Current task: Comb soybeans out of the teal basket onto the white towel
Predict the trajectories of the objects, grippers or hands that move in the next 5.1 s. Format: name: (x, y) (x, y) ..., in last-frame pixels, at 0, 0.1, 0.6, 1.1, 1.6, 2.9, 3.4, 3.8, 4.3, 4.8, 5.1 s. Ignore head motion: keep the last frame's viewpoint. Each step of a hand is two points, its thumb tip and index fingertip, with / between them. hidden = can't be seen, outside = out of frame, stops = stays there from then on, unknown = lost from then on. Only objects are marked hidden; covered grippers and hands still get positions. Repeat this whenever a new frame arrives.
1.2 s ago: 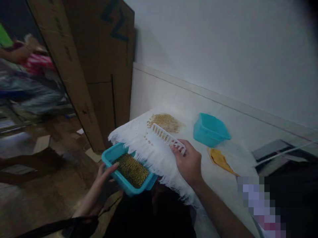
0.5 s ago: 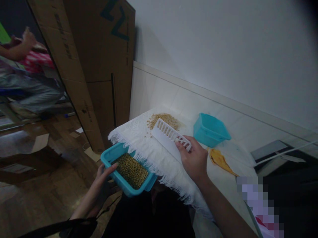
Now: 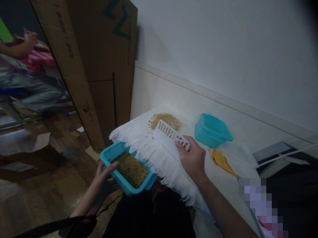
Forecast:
teal basket with soybeans: (129, 169) (129, 169) (129, 168) (130, 167) (129, 166) (129, 167) (136, 175) (143, 180) (146, 182) (145, 181) (144, 180)
white slotted plastic comb: (170, 138) (170, 139) (165, 135) (163, 136) (164, 134) (163, 153) (194, 143) (189, 143) (187, 144) (186, 145) (184, 146)
left hand: (121, 161)/(112, 159) (121, 161)/(112, 159) (121, 159)/(112, 157) (121, 158)/(113, 157) (121, 158)/(114, 156) (121, 158)/(113, 156) (129, 166)/(122, 162) (135, 168)/(127, 166) (139, 170)/(129, 167) (138, 169)/(128, 166) (137, 169)/(127, 165)
right hand: (178, 141)/(177, 138) (177, 141)/(177, 139) (172, 139)/(171, 136) (170, 141)/(169, 138) (170, 138)/(170, 135) (173, 155)/(169, 154) (202, 144)/(204, 143) (197, 145)/(196, 144) (196, 146)/(195, 144) (193, 146)/(193, 145) (191, 148)/(191, 147)

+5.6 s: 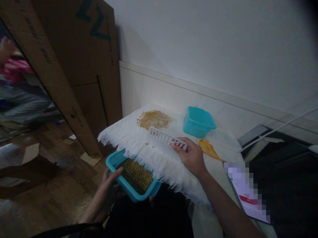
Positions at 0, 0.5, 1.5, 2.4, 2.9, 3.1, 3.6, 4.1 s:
teal basket with soybeans: (134, 176) (133, 176) (132, 175) (128, 172) (128, 172) (127, 172) (130, 175) (128, 175)
white slotted plastic comb: (166, 141) (168, 138) (165, 138) (154, 137) (150, 144) (144, 151) (161, 130) (167, 122)
left hand: (124, 166)/(117, 164) (123, 166)/(116, 164) (123, 166)/(115, 164) (117, 164)/(111, 163) (118, 163)/(111, 162) (117, 164)/(111, 163) (122, 166)/(113, 165) (122, 167)/(113, 165)
right hand: (172, 144)/(172, 143) (175, 142)/(173, 140) (172, 140)/(171, 137) (160, 142)/(158, 140) (157, 145)/(153, 144) (154, 152)/(151, 149) (165, 129)/(170, 127) (172, 118)/(178, 118)

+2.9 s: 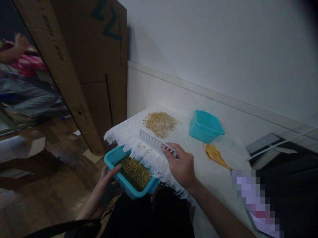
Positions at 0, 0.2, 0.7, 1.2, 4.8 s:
white slotted plastic comb: (158, 146) (152, 153) (169, 132) (174, 124) (161, 126)
right hand: (165, 148)/(161, 146) (163, 155)/(160, 152) (173, 131)/(177, 129) (179, 121)/(185, 121) (169, 132)/(164, 128)

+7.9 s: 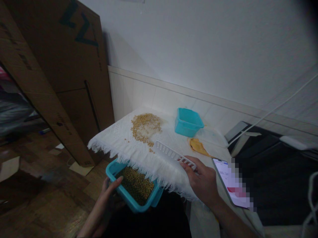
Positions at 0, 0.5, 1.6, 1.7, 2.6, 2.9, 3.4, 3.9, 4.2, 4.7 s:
white slotted plastic comb: (174, 156) (170, 156) (175, 150) (175, 150) (177, 147) (176, 149) (173, 148) (171, 149) (171, 149) (168, 159)
right hand: (184, 161)/(179, 160) (179, 161)/(173, 160) (183, 150)/(182, 152) (183, 150)/(182, 152) (185, 149)/(184, 149) (184, 150)/(183, 151) (181, 150)/(180, 149) (179, 150)/(178, 150) (179, 150)/(178, 150) (178, 158)/(175, 159)

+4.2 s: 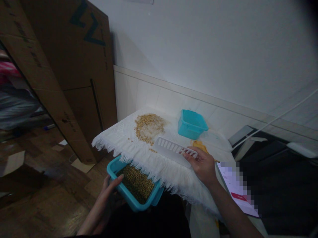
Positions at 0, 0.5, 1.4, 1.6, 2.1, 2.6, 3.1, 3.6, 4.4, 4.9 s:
white slotted plastic comb: (175, 151) (171, 160) (178, 150) (177, 151) (175, 148) (174, 150) (177, 146) (175, 148) (175, 146) (173, 148)
right hand: (183, 152)/(181, 152) (182, 160)/(179, 161) (186, 152)/(185, 151) (186, 153)/(185, 152) (183, 151)/(181, 150) (181, 152)/(180, 151) (185, 148)/(185, 148) (183, 150)/(183, 149) (183, 147)/(183, 147) (181, 150)/(180, 150)

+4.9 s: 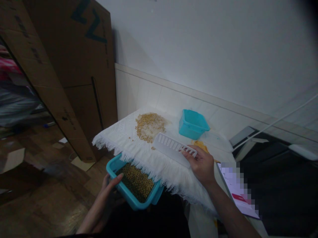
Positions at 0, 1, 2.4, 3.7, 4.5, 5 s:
teal basket with soybeans: (135, 182) (135, 181) (135, 181) (122, 176) (117, 171) (125, 177)
white slotted plastic comb: (174, 148) (177, 146) (172, 147) (153, 141) (140, 146) (163, 140)
left hand: (126, 171)/(117, 170) (125, 172)/(115, 170) (124, 172)/(116, 170) (113, 168)/(103, 168) (106, 162)/(101, 161) (116, 168)/(107, 167)
right hand: (182, 150)/(181, 150) (185, 149)/(184, 148) (180, 150)/(179, 149) (160, 145)/(158, 143) (151, 147)/(147, 145) (171, 142)/(170, 141)

